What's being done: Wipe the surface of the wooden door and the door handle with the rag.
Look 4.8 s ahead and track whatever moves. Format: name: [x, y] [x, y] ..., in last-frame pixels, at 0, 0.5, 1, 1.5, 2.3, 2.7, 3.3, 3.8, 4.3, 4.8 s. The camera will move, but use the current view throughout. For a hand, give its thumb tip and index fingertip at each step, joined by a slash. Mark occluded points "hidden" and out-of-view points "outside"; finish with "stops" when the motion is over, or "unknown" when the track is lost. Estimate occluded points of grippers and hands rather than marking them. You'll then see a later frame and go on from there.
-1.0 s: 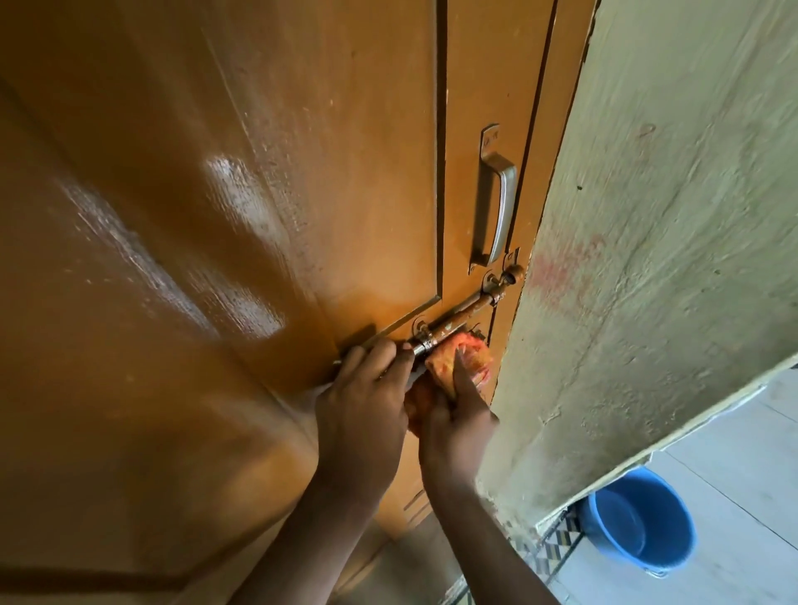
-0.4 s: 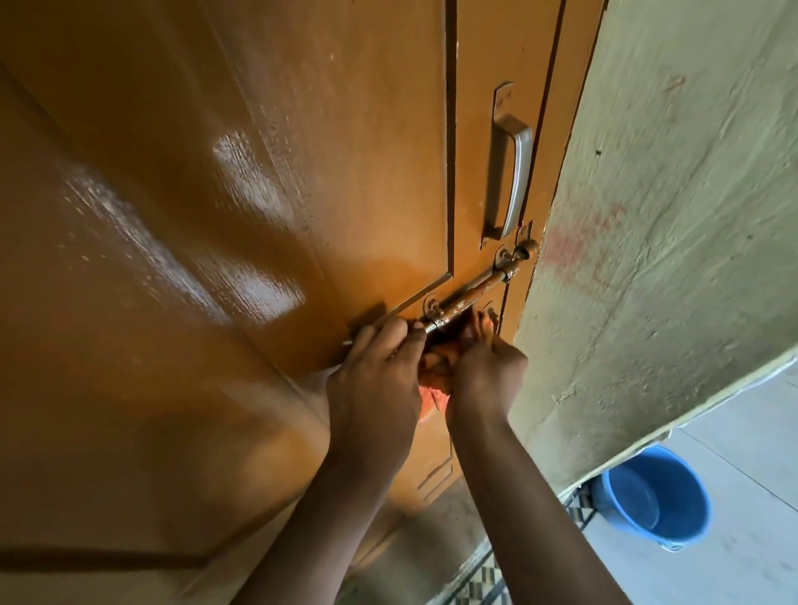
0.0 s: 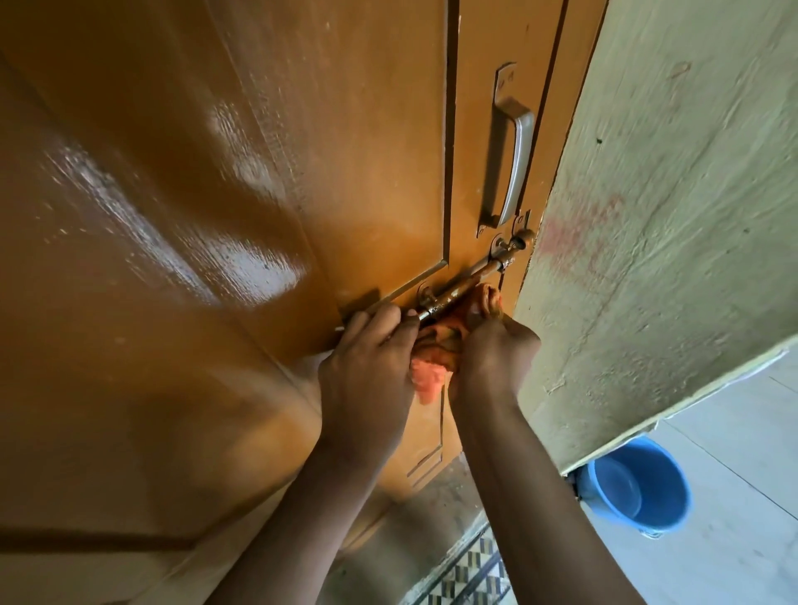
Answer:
orange rag: [443, 344] [441, 345] [450, 346] [453, 345] [491, 270] [493, 279] [486, 287] [515, 266] [473, 299] [507, 275]
left hand: [413, 331]/[406, 316] [403, 345]/[401, 313] [403, 332]/[407, 313] [405, 342]/[407, 321] [392, 365]/[406, 317] [390, 363]/[406, 315] [390, 366]/[407, 315] [389, 369]/[406, 318] [385, 370]/[395, 335] [381, 356]/[384, 334]
right hand: [479, 325]/[458, 318] [463, 343]/[443, 350] [488, 340]/[474, 334] [496, 316]/[486, 316] [465, 318]/[468, 264] [494, 324]/[470, 279] [475, 342]/[450, 290] [517, 312]/[508, 260] [458, 360]/[432, 297] [505, 317]/[493, 259]

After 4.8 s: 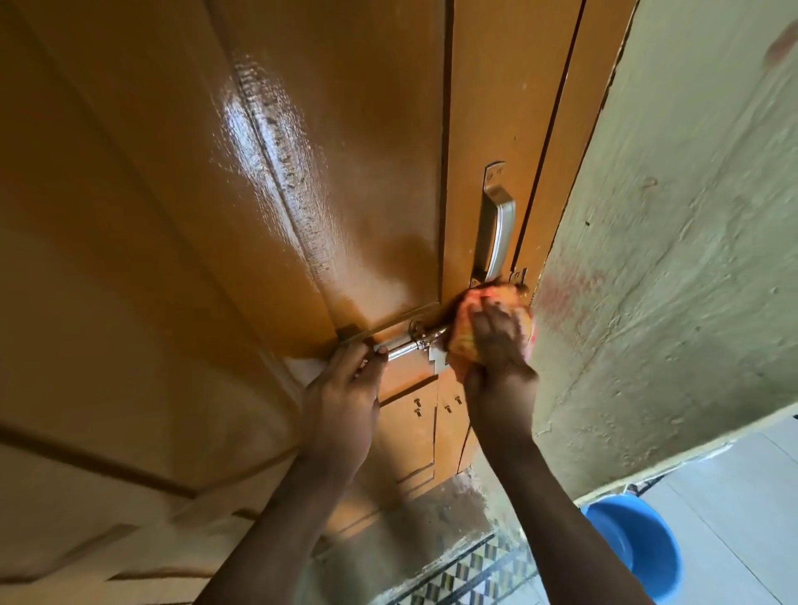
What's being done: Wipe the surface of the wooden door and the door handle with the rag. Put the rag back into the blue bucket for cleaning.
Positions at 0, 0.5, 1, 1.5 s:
orange rag: [491, 324] [464, 430] [540, 553] outside
left hand: [370, 374]/[377, 356] [393, 408]/[412, 418] [502, 517]/[513, 517] [610, 591]/[598, 561]
right hand: [484, 360]/[481, 309] [500, 431]/[467, 383] [610, 576]/[585, 536] [673, 581]/[656, 552]

